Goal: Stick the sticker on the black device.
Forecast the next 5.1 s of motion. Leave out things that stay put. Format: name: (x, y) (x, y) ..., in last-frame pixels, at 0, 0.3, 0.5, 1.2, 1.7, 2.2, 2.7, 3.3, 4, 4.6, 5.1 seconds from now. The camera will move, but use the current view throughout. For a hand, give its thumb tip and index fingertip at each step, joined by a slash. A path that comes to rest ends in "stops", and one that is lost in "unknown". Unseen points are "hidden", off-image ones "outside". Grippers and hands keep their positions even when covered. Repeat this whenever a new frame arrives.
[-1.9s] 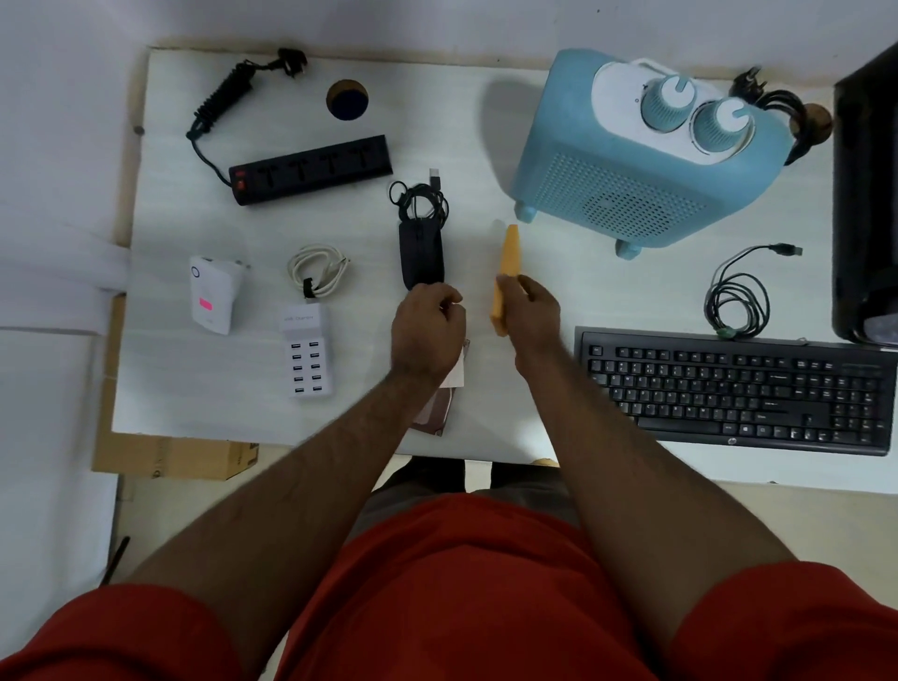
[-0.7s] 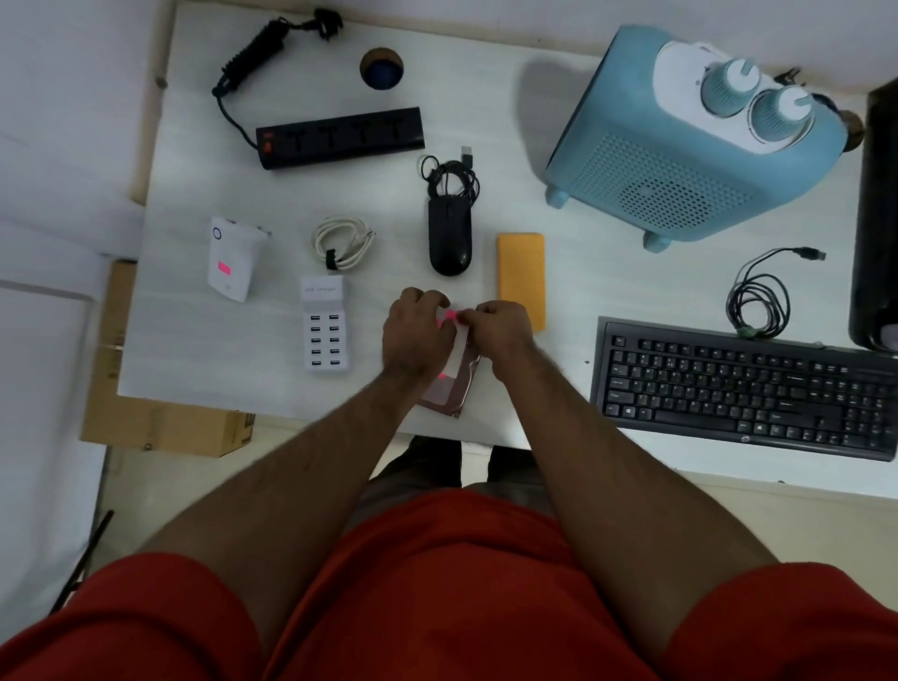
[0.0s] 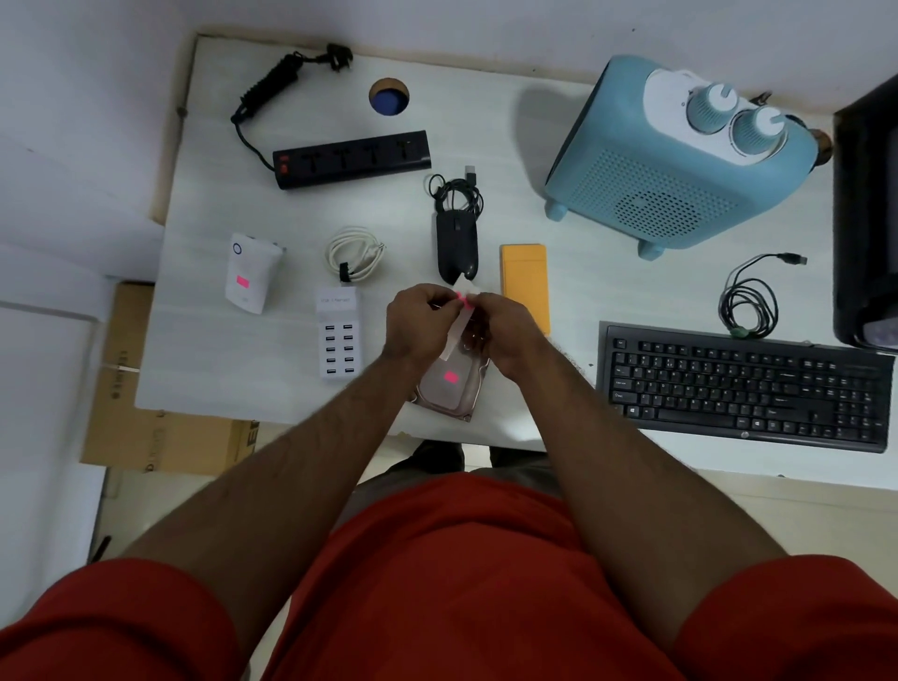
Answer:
white sticker backing sheet: (459, 320) (460, 316) (464, 307) (464, 318) (456, 328) (457, 345) stops
black wired mouse: (457, 246) (457, 246) (457, 246) (457, 246) (457, 246) (457, 246) (457, 232) (464, 238) (472, 232) (472, 233) (475, 244)
pink sticker: (462, 299) (464, 292) (465, 286) hidden hidden hidden hidden hidden (458, 237) (465, 240) (466, 255)
pink sticker: hidden hidden hidden hidden (446, 318) (442, 336) stops
pink sticker: hidden hidden hidden hidden (456, 322) (456, 341) stops
left hand: (459, 300)/(458, 298) (464, 292)/(461, 289) (466, 292)/(463, 286) (463, 290)/(463, 290) (442, 296)/(442, 306) (441, 276)/(443, 282) (421, 255)/(424, 261) (435, 231)/(441, 236) (460, 249)/(461, 262) (435, 270)/(449, 237) (430, 287)/(445, 260)
right hand: (471, 301)/(459, 309) (466, 286)/(458, 297) (468, 288)/(464, 295) (473, 297)/(465, 298) (474, 314)/(474, 324) (471, 280)/(487, 274) (437, 248)/(475, 236) (482, 237)/(449, 235) (485, 234)/(448, 234) (489, 230)/(453, 227) (487, 240)/(460, 241)

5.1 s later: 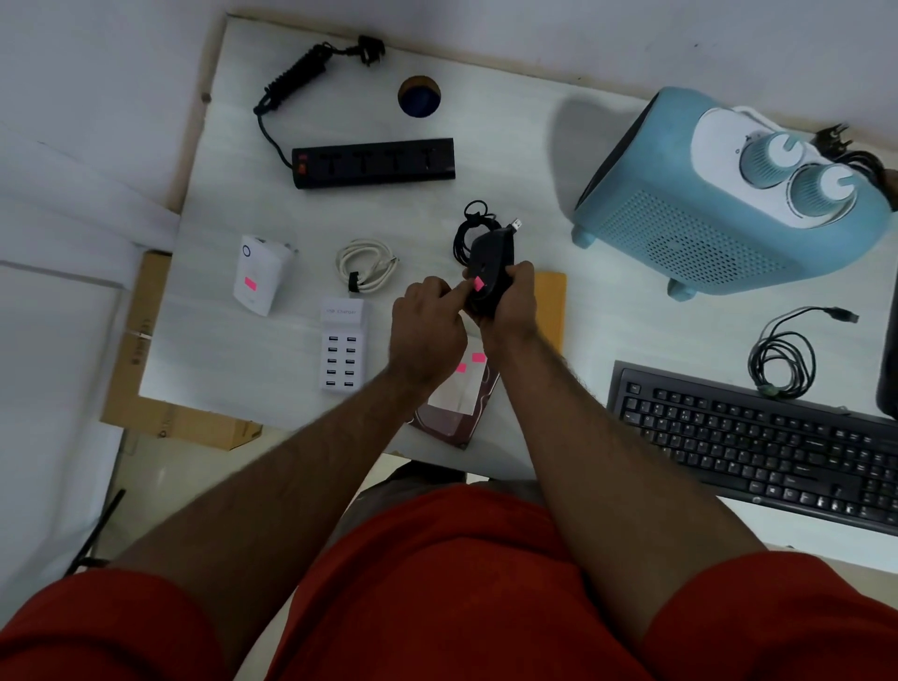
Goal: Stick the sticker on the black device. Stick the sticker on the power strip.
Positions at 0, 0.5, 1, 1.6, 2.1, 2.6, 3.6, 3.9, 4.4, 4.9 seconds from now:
white sticker backing sheet: (464, 375) (464, 375) (464, 375) (452, 373) (455, 367) (475, 387) (431, 348) (423, 324) (420, 304) (414, 299)
black wired mouse: (490, 271) (474, 282) (479, 278) stops
pink sticker: (446, 362) (446, 362) (446, 362) (448, 363) (443, 355) (459, 375) (419, 343) (409, 317) hidden hidden
pink sticker: (462, 368) (462, 368) (462, 368) (457, 367) (456, 360) (468, 381) hidden hidden (411, 299) (409, 294)
pink sticker: (480, 358) hidden hidden (474, 360) (476, 353) (497, 376) (441, 336) (434, 312) (431, 292) (422, 279)
left hand: (436, 313)/(457, 285) (427, 309)/(438, 303) (434, 318)/(437, 309) (445, 357)/(434, 342) (437, 353)/(437, 349) (450, 372)/(450, 367) (410, 331)/(412, 337) (403, 310)/(405, 314) (392, 290)/(393, 299) (377, 264)/(371, 278)
right hand: (503, 269)/(475, 266) (450, 303)/(496, 274) (459, 297)/(510, 277) (480, 349)/(487, 340) (472, 344)/(473, 345) (462, 375)/(461, 371) (419, 339)/(416, 336) (413, 317)/(408, 317) (412, 299)/(409, 299) (416, 291)/(430, 283)

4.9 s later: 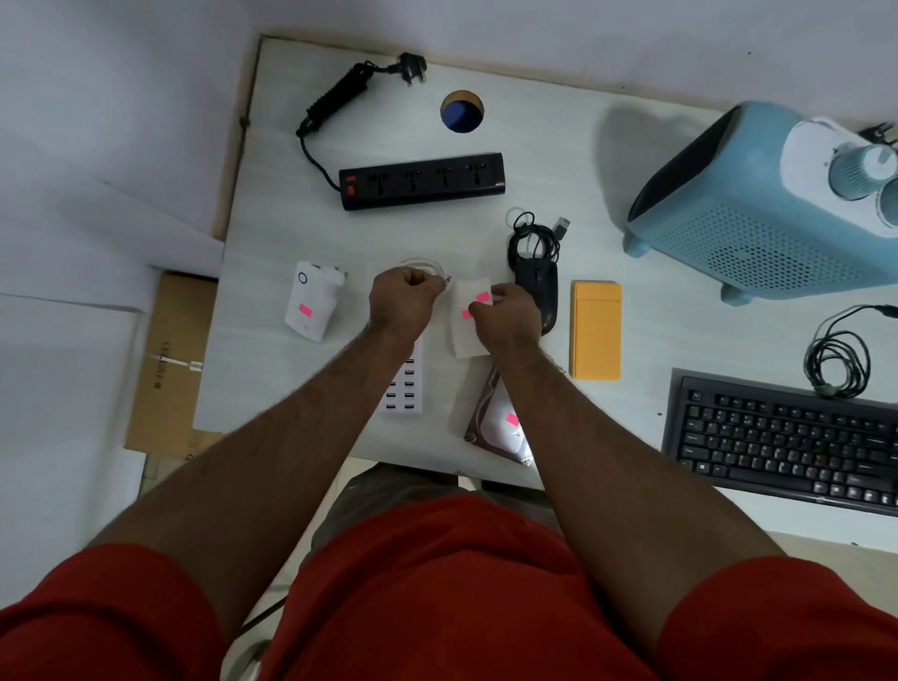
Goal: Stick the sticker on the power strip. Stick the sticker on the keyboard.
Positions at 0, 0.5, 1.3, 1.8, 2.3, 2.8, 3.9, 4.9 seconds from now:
black power strip: (422, 181) (422, 181) (403, 179) (401, 190) (400, 188) (393, 187) (399, 180) (412, 189)
pink sticker: (483, 298) (481, 290) (478, 277) hidden hidden hidden hidden (483, 288)
left hand: (439, 285)/(436, 301) (426, 234)/(428, 243) (391, 191)/(394, 198) (396, 199)/(391, 208) (402, 217)/(405, 209) (390, 225)/(391, 195) (370, 237)/(384, 223) (473, 308)/(469, 311)
right hand: (475, 310)/(485, 300) (454, 221)/(480, 182) (424, 182)/(435, 224) (427, 187)/(405, 223) (426, 187)/(401, 216) (422, 185)/(394, 215) (416, 191)/(423, 224) (484, 321)/(499, 280)

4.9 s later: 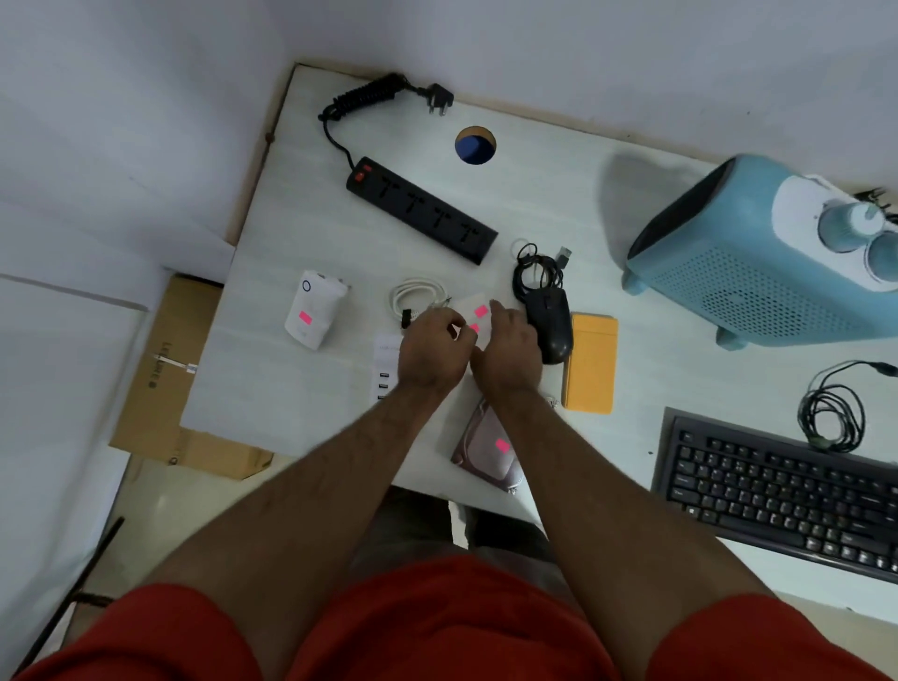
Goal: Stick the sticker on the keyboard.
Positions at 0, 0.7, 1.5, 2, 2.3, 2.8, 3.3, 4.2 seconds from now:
white sticker backing sheet: (473, 324) (473, 333) (515, 331) (594, 390) (631, 428) (616, 434) (591, 428) (527, 436)
pink sticker: (473, 329) (473, 334) (507, 334) (582, 396) (616, 437) (600, 443) (576, 430) hidden
pink sticker: (481, 310) (485, 318) (530, 330) (613, 405) (650, 449) (627, 452) (603, 437) (561, 431)
left hand: (470, 329)/(466, 332) (448, 336)/(449, 327) (490, 331)/(493, 323) (571, 409)/(578, 392) (617, 449)/(615, 428) (595, 448)/(594, 438) (570, 436)/(574, 423) (522, 413)/(523, 413)
right hand: (480, 343)/(498, 305) (477, 352)/(491, 326) (491, 344)/(488, 340) (588, 411)/(577, 413) (622, 449)/(610, 452) (600, 454)/(587, 459) (576, 441)/(571, 440) (545, 437)/(549, 454)

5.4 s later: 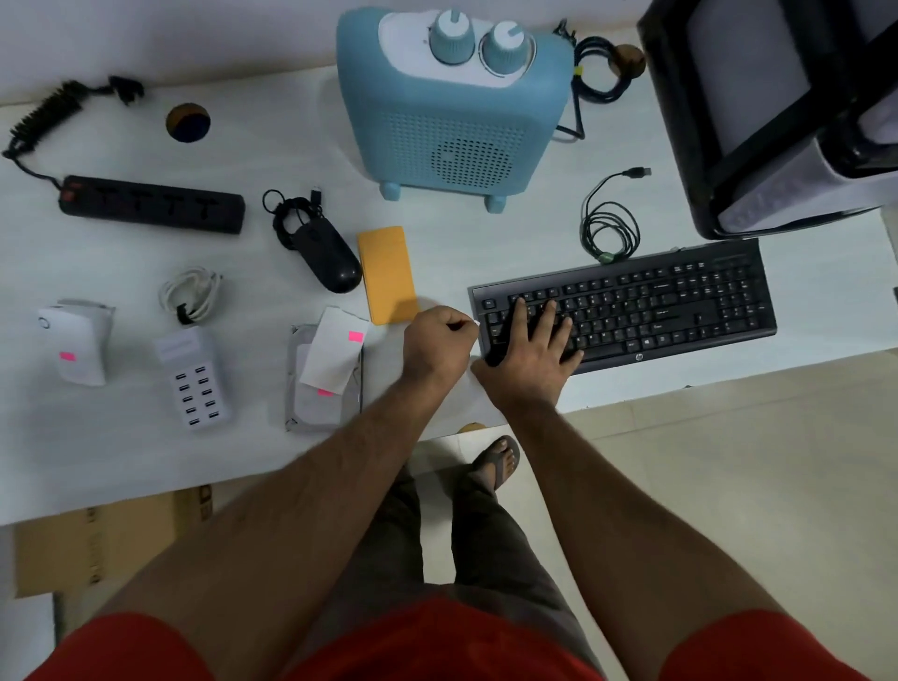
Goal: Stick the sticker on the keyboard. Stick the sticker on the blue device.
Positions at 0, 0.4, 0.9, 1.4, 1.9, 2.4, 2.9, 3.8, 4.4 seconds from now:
black keyboard: (624, 307) (647, 295) (753, 217) (822, 186) (855, 181) (858, 184) (850, 188) (592, 320) (582, 323)
left hand: (471, 324)/(474, 326) (484, 288)/(488, 294) (704, 172)/(713, 189) (882, 115)/outside outside outside (838, 195)/outside (448, 305)/(461, 312) (391, 321)/(393, 330)
right hand: (477, 361)/(523, 305) (524, 325)/(576, 262) (836, 159)/(786, 151) outside outside outside outside (456, 383)/(484, 323) (415, 367)/(443, 329)

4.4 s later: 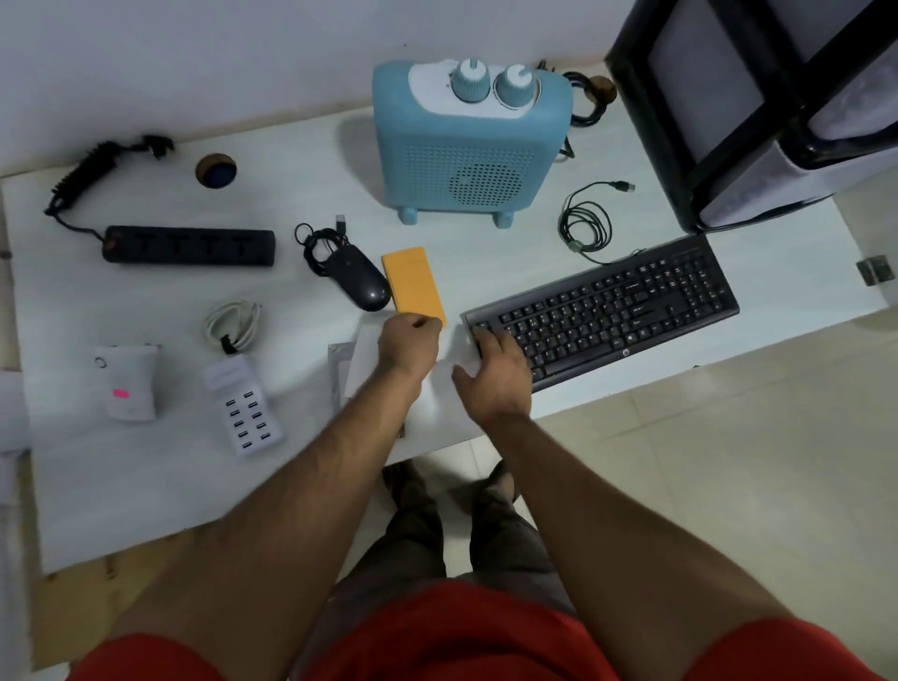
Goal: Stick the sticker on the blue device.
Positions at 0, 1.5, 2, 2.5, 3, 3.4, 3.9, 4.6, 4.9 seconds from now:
white sticker backing sheet: (365, 355) (396, 348) (398, 349) (402, 350) (403, 350) (406, 348) (398, 355) (386, 373) hidden
left hand: (430, 328)/(433, 337) (388, 353)/(392, 348) (391, 360)/(397, 356) (385, 363)/(390, 355) (388, 364)/(393, 357) (389, 359)/(394, 357) (379, 360)/(385, 377) (368, 362)/(376, 369) (403, 317)/(409, 327)
right hand: (454, 369)/(474, 333) (397, 352)/(395, 355) (401, 358)/(396, 359) (405, 363)/(396, 360) (400, 359)/(395, 364) (402, 364)/(398, 367) (400, 363)/(394, 370) (415, 379)/(412, 392) (455, 308)/(452, 306)

